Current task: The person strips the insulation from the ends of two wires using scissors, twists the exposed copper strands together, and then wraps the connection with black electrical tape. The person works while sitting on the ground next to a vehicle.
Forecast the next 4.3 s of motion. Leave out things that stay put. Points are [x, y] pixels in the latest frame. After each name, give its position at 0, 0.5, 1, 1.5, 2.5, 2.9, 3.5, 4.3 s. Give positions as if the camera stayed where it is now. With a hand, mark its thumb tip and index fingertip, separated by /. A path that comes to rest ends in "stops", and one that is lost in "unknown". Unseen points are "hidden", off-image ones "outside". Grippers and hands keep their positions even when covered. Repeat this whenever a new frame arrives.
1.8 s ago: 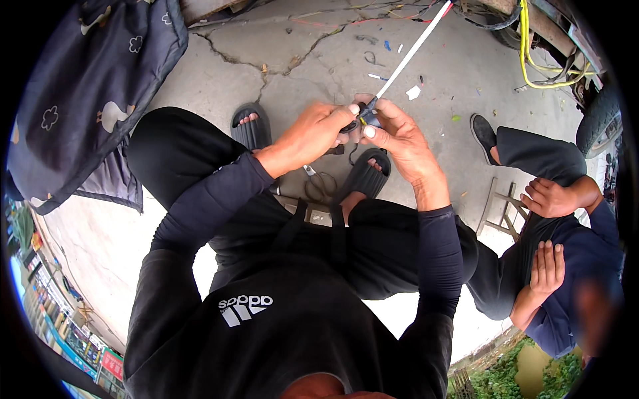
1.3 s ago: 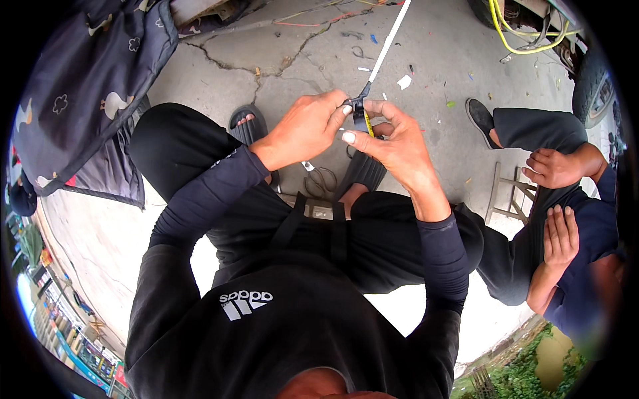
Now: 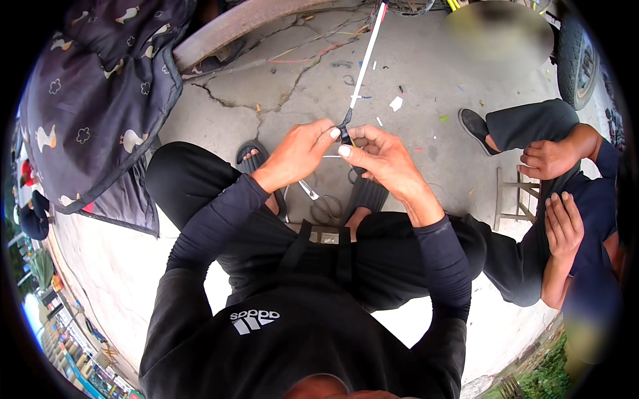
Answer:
black electrical tape roll with yellow core: [348, 146] [336, 103] [359, 121] [367, 147] [378, 119] [384, 132] [359, 90] [341, 110]
white cable spliced to black lead: [350, 110] [338, 91] [353, 94] [356, 104] [373, 96] [368, 99] [357, 80] [357, 106]
left hand: [336, 134]/[329, 139] [325, 100]/[330, 122] [336, 110]/[328, 132] [338, 132]/[340, 120] [359, 110]/[355, 124] [351, 124]/[350, 117] [344, 77]/[343, 109] [342, 130]/[346, 118]
right hand: [341, 149]/[347, 141] [342, 119]/[352, 100] [342, 133]/[340, 115] [350, 131]/[350, 131] [371, 128]/[368, 120] [379, 101]/[364, 122] [349, 99]/[337, 76] [362, 115]/[352, 127]

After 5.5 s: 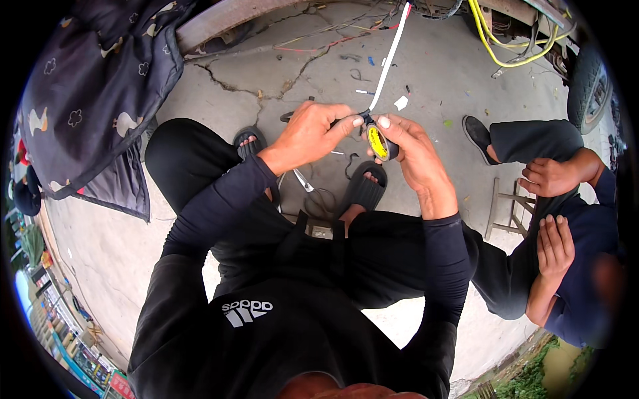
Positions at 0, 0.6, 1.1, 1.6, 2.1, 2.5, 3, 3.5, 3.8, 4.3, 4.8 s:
black electrical tape roll with yellow core: [381, 143] [328, 103] [370, 122] [403, 137] [356, 95] [371, 110] [397, 145] [351, 108] [363, 116] [374, 121] [364, 156]
white cable spliced to black lead: [369, 110] [350, 108] [367, 104] [395, 114] [376, 109] [372, 99] [389, 109] [369, 114] [364, 103] [377, 104] [366, 114]
left hand: [358, 122]/[350, 122] [343, 111]/[337, 138] [358, 108]/[361, 131] [383, 124]/[378, 127] [371, 107]/[362, 133] [364, 92]/[362, 123] [379, 117]/[367, 125] [360, 129]/[354, 134] [357, 92]/[354, 131] [365, 114]/[362, 130] [350, 137]/[349, 132]
right hand: [381, 117]/[367, 129] [358, 118]/[354, 114] [364, 121]/[360, 108] [401, 115]/[392, 127] [393, 110]/[392, 104] [365, 114]/[361, 93] [383, 126]/[382, 122] [379, 115]/[370, 123] [367, 110]/[365, 82] [371, 125]/[373, 113] [354, 135]/[366, 130]

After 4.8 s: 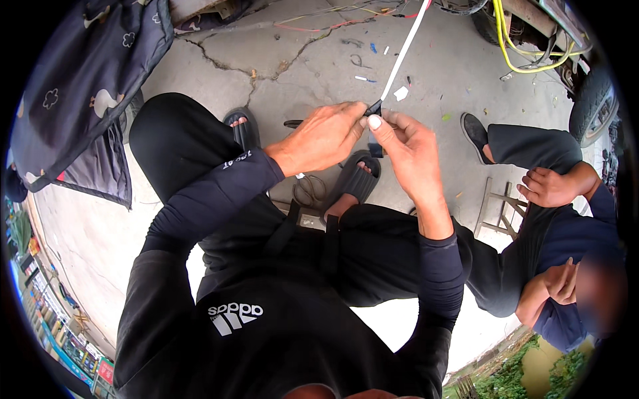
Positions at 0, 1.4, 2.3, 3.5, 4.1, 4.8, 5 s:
black electrical tape roll with yellow core: [376, 148] [386, 123] [370, 119] [404, 149] [344, 99] [385, 132] [388, 151]
white cable spliced to black lead: [381, 100] [382, 94] [388, 100] [408, 107] [378, 95] [391, 93] [394, 103]
left hand: [361, 124]/[359, 119] [368, 100]/[378, 131] [369, 139]/[368, 135] [386, 136]/[374, 142] [362, 116]/[354, 132] [375, 117]/[357, 135] [376, 130]/[358, 137]
right hand: [370, 123]/[379, 118] [382, 112]/[371, 96] [382, 126]/[384, 123] [393, 157]/[395, 133] [374, 122]/[378, 112] [371, 142]/[378, 120] [374, 157]/[380, 136]

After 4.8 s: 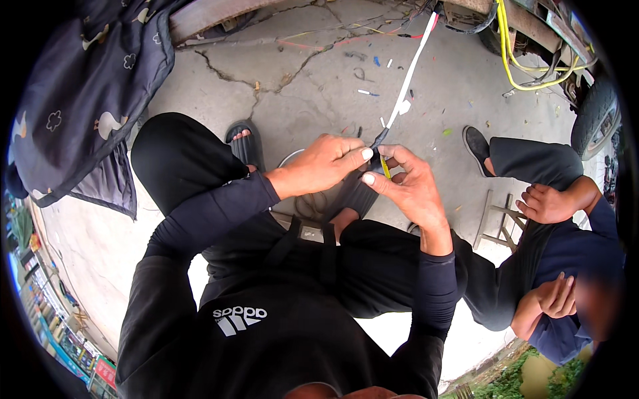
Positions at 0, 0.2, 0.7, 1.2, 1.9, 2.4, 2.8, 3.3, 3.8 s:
black electrical tape roll with yellow core: [380, 167] [382, 186] [342, 154] [364, 160] [392, 187] [339, 141] [371, 159] [400, 190] [276, 344]
white cable spliced to black lead: [387, 128] [390, 138] [368, 147] [373, 127] [392, 138] [370, 132] [380, 130] [400, 154] [398, 147]
left hand: [371, 153]/[353, 169] [371, 166]/[354, 170] [354, 182]/[338, 185] [356, 143]/[350, 175] [369, 174]/[365, 164] [354, 165]/[339, 173] [367, 141]/[352, 180] [388, 175]/[379, 175] [394, 173]/[385, 177]
right hand: [366, 178]/[374, 154] [368, 194]/[376, 170] [375, 187]/[366, 176] [357, 168]/[357, 141] [378, 184]/[380, 169] [387, 160]/[379, 153] [365, 166]/[361, 150] [381, 188]/[391, 187] [286, 336]/[302, 316]

